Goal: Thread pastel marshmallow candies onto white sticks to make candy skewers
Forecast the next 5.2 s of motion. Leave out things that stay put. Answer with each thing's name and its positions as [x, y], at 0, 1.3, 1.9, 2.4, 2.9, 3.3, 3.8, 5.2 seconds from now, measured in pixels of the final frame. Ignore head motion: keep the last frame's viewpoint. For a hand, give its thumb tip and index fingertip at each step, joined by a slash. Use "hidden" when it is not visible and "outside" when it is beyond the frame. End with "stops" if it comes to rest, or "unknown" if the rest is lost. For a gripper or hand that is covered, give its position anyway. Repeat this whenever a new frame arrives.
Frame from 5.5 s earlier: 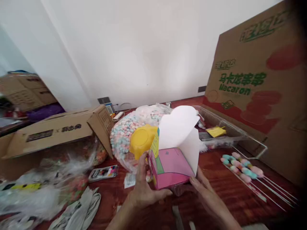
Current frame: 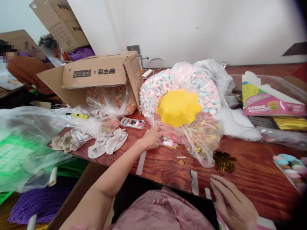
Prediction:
pastel marshmallow skewer: hidden [306, 178] [301, 176] [206, 160] [202, 157] [213, 162] [205, 169] [195, 173]
small blue marshmallow: hidden hidden [279, 159] [196, 176] [196, 176] [188, 178] [180, 182] [182, 164]
left hand: [163, 145]/[165, 137] [166, 145]/[166, 148] [167, 141]/[164, 145] [166, 147]/[164, 149] [164, 152]/[165, 152] [180, 186]/[182, 192] [178, 177]/[182, 183] [183, 166]/[185, 159]

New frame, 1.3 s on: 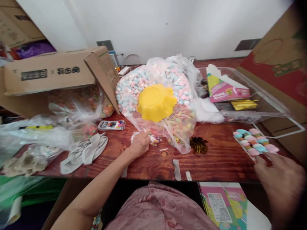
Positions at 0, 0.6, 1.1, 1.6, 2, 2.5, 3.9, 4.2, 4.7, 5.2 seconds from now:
pastel marshmallow skewer: [246, 144] [242, 143] [171, 148] [169, 147] [180, 148] [176, 156] [167, 162] [162, 159] [160, 160] [151, 158]
small blue marshmallow: hidden [232, 134] [171, 164] [171, 164] [166, 168] [159, 173] [158, 156] [156, 148] [165, 144] [172, 141]
left hand: [146, 141]/[146, 144] [146, 137]/[144, 141] [145, 144]/[144, 146] [143, 149]/[144, 149] [161, 177]/[163, 181] [157, 169]/[162, 173] [160, 158]/[162, 151] [157, 149]/[157, 144] [163, 155]/[169, 147] [155, 152]/[160, 147]

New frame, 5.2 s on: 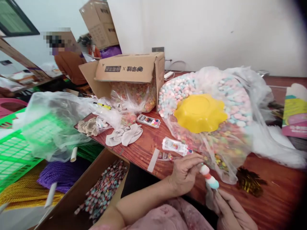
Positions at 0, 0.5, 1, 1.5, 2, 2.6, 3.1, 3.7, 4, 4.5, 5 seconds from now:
pastel marshmallow skewer: [205, 171] [233, 175] [214, 181] [211, 181] [209, 176] [203, 183] [205, 182] [208, 180] [204, 181] [200, 177] [198, 181]
small blue marshmallow: [218, 162] [227, 162] [204, 170] [201, 170] [199, 167] [194, 175] hidden hidden hidden hidden hidden
clear printed candy wrapper: [166, 157] [166, 157] [185, 162] [182, 162] [185, 165] [186, 168] [189, 170] [194, 171] [191, 173] [191, 176] [190, 176]
left hand: [202, 166]/[209, 163] [175, 156]/[178, 151] [178, 154]/[183, 154] [180, 159]/[179, 162] [181, 163]/[182, 164] [182, 166]/[184, 168] [183, 168]/[186, 171] [193, 183]/[194, 169] [191, 180]/[188, 175] [189, 178]/[189, 173] [194, 191]/[189, 180]
right hand: [210, 197]/[208, 192] [243, 202]/[240, 198] [237, 210]/[230, 204] [233, 209]/[226, 203] [232, 201]/[226, 197] [231, 208]/[220, 201] [240, 208]/[225, 197] [239, 205]/[227, 198] [244, 208]/[228, 195] [234, 194]/[227, 198] [234, 202]/[224, 203]

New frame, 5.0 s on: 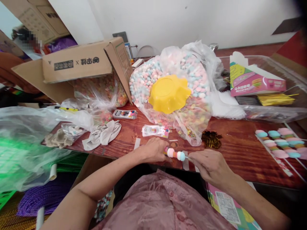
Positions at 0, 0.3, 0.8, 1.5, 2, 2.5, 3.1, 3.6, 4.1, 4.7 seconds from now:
pastel marshmallow skewer: [171, 153] [168, 153] [170, 153] [171, 151] [168, 153] [170, 152] [170, 154] [171, 153] [169, 153] [173, 141]
clear printed candy wrapper: [166, 151] [164, 152] [162, 154] [164, 149] [161, 151] [163, 152] [163, 151] [163, 153] [163, 149] [165, 133]
left hand: [171, 161]/[166, 155] [172, 162]/[171, 154] [156, 156]/[159, 156] [158, 149]/[161, 147] [163, 155]/[162, 153] [165, 158]/[162, 153] [162, 155]/[162, 152] [169, 167]/[165, 160] [162, 153]/[162, 151] [174, 154]/[173, 138]
right hand: [195, 158]/[190, 162] [187, 155]/[184, 160] [194, 154]/[186, 154] [188, 154]/[195, 166] [190, 158]/[184, 160] [195, 154]/[188, 156] [195, 161]/[189, 164] [194, 153]/[188, 156] [188, 161]/[186, 167] [193, 150]/[187, 151]

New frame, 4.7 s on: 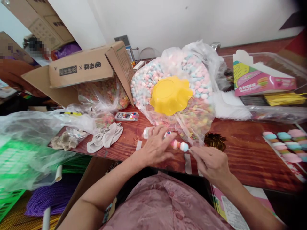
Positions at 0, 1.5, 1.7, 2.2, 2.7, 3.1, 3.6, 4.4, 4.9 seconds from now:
pastel marshmallow skewer: [175, 144] [156, 144] [158, 140] [152, 140] [156, 133] [159, 128] [177, 165] [182, 163] [194, 151]
clear printed candy wrapper: [167, 136] [152, 137] [156, 138] [152, 140] [156, 133] [159, 127] [177, 165] [182, 163] [195, 150]
left hand: [176, 157]/[175, 142] [149, 133]/[158, 138] [155, 137]/[162, 139] [157, 132]/[154, 140] [168, 134]/[163, 140] [169, 136]/[168, 145] [171, 171]/[167, 176] [169, 166]/[174, 171] [183, 158]/[177, 167]
right hand: [195, 154]/[189, 154] [165, 156]/[167, 164] [168, 152]/[167, 159] [165, 151]/[165, 161] [165, 152]/[166, 161] [173, 152]/[167, 149] [179, 172]/[179, 170] [183, 164]/[182, 167] [227, 143]/[223, 145]

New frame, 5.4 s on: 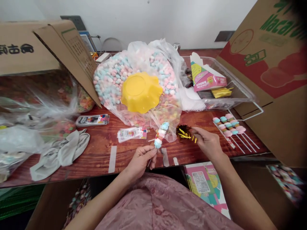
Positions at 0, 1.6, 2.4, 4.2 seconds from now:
pastel marshmallow skewer: [161, 135] [155, 138] [155, 134] [183, 199]
clear printed candy wrapper: [162, 134] [155, 136] [156, 132] [191, 201]
gold twist tie: [188, 136] [152, 153] [147, 147] [167, 174]
left hand: [159, 149]/[155, 159] [148, 153]/[147, 162] [148, 149]/[152, 155] [159, 199]/[154, 198]
right hand: [196, 133]/[190, 130] [152, 154]/[154, 157] [153, 151]/[144, 147] [166, 185]/[156, 186]

